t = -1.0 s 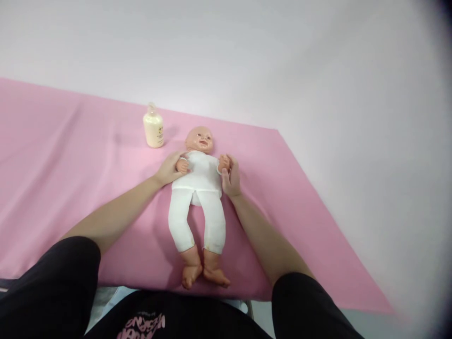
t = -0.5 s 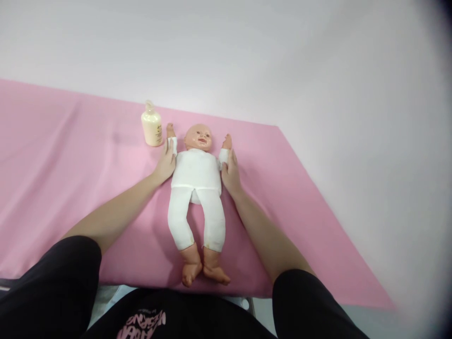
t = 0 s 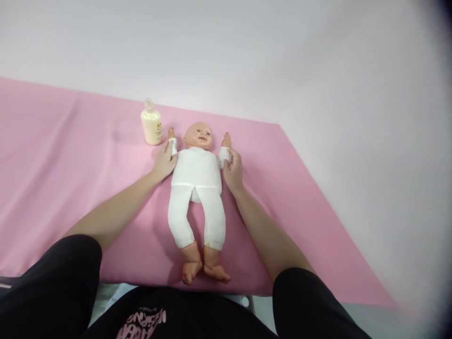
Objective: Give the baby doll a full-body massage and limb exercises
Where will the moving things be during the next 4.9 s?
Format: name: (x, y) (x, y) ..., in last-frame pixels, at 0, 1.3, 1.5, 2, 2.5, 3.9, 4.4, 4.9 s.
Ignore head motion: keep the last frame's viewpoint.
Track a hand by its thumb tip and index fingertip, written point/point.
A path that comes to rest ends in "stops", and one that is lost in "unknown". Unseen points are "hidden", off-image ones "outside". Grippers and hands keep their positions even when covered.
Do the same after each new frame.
left hand: (179, 153)/(174, 139) (190, 171)/(187, 145) (189, 172)/(191, 152) (178, 151)/(174, 134) (178, 154)/(175, 140) (189, 167)/(187, 152) (180, 150)/(177, 133) (178, 149)/(177, 140)
right hand: (225, 159)/(228, 149) (217, 169)/(222, 155) (215, 173)/(215, 161) (225, 159)/(228, 145) (223, 160)/(226, 151) unknown

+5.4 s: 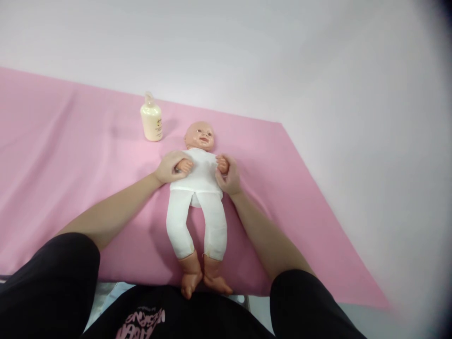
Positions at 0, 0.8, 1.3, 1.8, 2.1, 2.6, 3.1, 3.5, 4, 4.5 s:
left hand: (188, 170)/(190, 161) (181, 150)/(181, 135) (179, 150)/(178, 139) (189, 167)/(190, 146) (182, 152)/(172, 130) (180, 149)/(175, 133) (183, 152)/(171, 131) (187, 170)/(190, 161) (180, 150)/(174, 133) (178, 150)/(175, 140)
right hand: (216, 169)/(222, 152) (223, 159)/(227, 144) (221, 159)/(227, 145) unknown

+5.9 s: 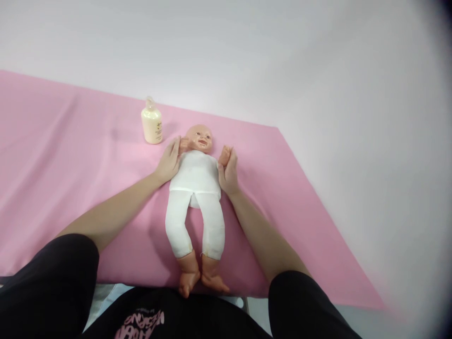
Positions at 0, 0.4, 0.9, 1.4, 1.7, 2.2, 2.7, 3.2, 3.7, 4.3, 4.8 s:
left hand: (183, 156)/(180, 137) (179, 153)/(180, 140) (178, 155)/(180, 145) (180, 154)/(175, 139) (187, 163)/(176, 136) (190, 175)/(191, 162) stops
right hand: (220, 165)/(231, 147) (219, 162)/(221, 149) (219, 163)/(221, 147) (219, 163)/(224, 147) (220, 165)/(243, 149) (209, 179)/(206, 166) stops

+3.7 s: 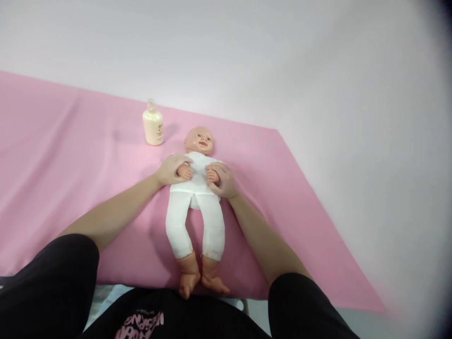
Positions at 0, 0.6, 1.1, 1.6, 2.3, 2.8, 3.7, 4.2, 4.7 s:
left hand: (190, 177)/(191, 165) (190, 177)/(192, 164) (190, 177)/(191, 165) (190, 177)/(191, 165) (190, 177)/(192, 165) (190, 176)/(191, 164) (186, 166)/(184, 157) (148, 136)/(146, 138) unknown
right hand: (207, 182)/(205, 170) (207, 182)/(205, 170) (208, 181)/(206, 170) (208, 181)/(205, 170) (207, 181)/(205, 170) (206, 180)/(204, 169) (212, 172)/(213, 165) (260, 157)/(255, 151) (255, 166)/(262, 161)

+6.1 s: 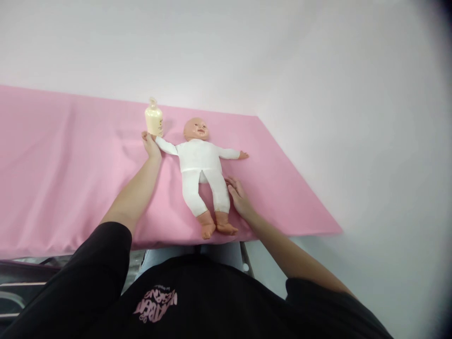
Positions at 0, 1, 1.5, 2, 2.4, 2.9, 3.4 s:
left hand: (148, 130)/(150, 135) (153, 133)/(150, 136) (155, 135)/(151, 135) (182, 141)/(178, 134) (191, 163)/(198, 156) (155, 132)/(156, 136) unknown
right hand: (229, 184)/(227, 176) (225, 200)/(226, 187) (221, 215)/(213, 218) (230, 177)/(210, 176) (223, 167)/(212, 171) (241, 213)/(220, 213) (245, 199)/(227, 201)

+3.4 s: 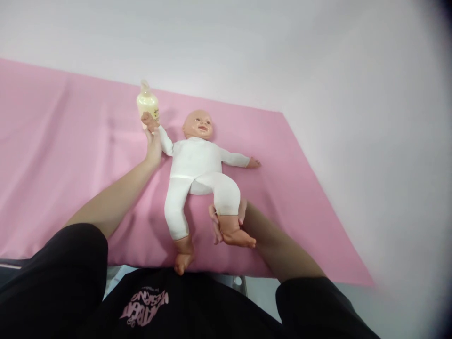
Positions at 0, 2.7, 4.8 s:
right hand: (242, 224)/(218, 223) (244, 227)/(217, 224) (245, 183)/(227, 193)

